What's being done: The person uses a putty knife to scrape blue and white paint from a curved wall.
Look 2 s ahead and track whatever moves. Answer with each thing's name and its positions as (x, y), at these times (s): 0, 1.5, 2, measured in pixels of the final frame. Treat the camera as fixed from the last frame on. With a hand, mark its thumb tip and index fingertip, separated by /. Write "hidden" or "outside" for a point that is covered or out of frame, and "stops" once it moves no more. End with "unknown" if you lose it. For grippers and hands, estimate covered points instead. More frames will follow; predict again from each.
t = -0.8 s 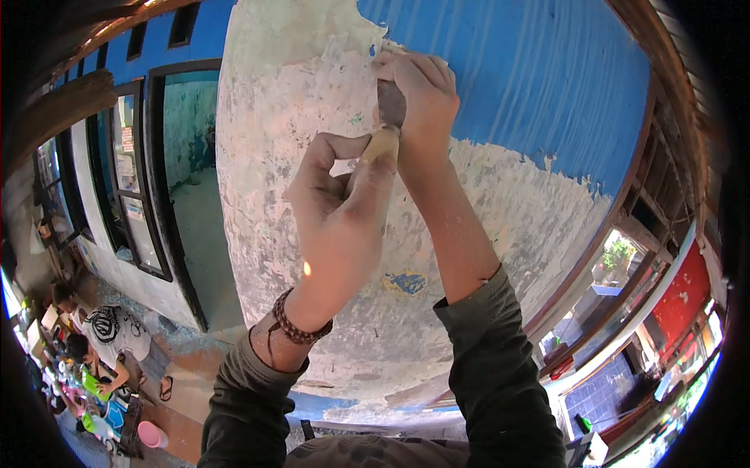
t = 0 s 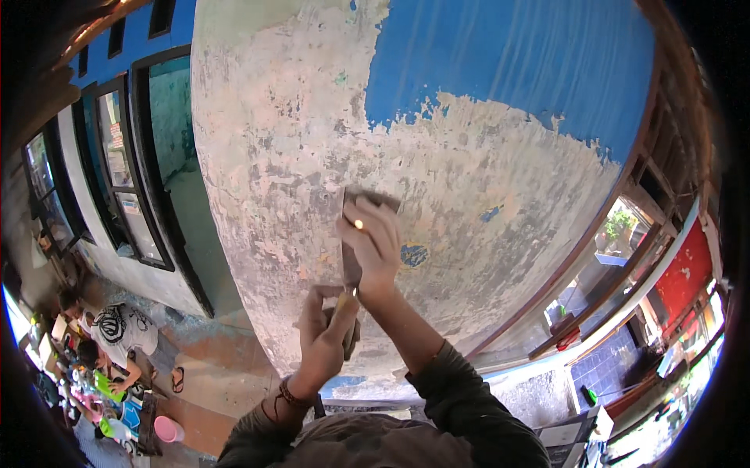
metal putty knife with wooden handle: (353, 271) (372, 216) (367, 240)
left hand: (351, 288)/(348, 283) (374, 250)/(363, 249) (371, 263)/(362, 263)
right hand: (342, 221)/(339, 208) (354, 181)/(356, 165) (353, 192)/(354, 175)

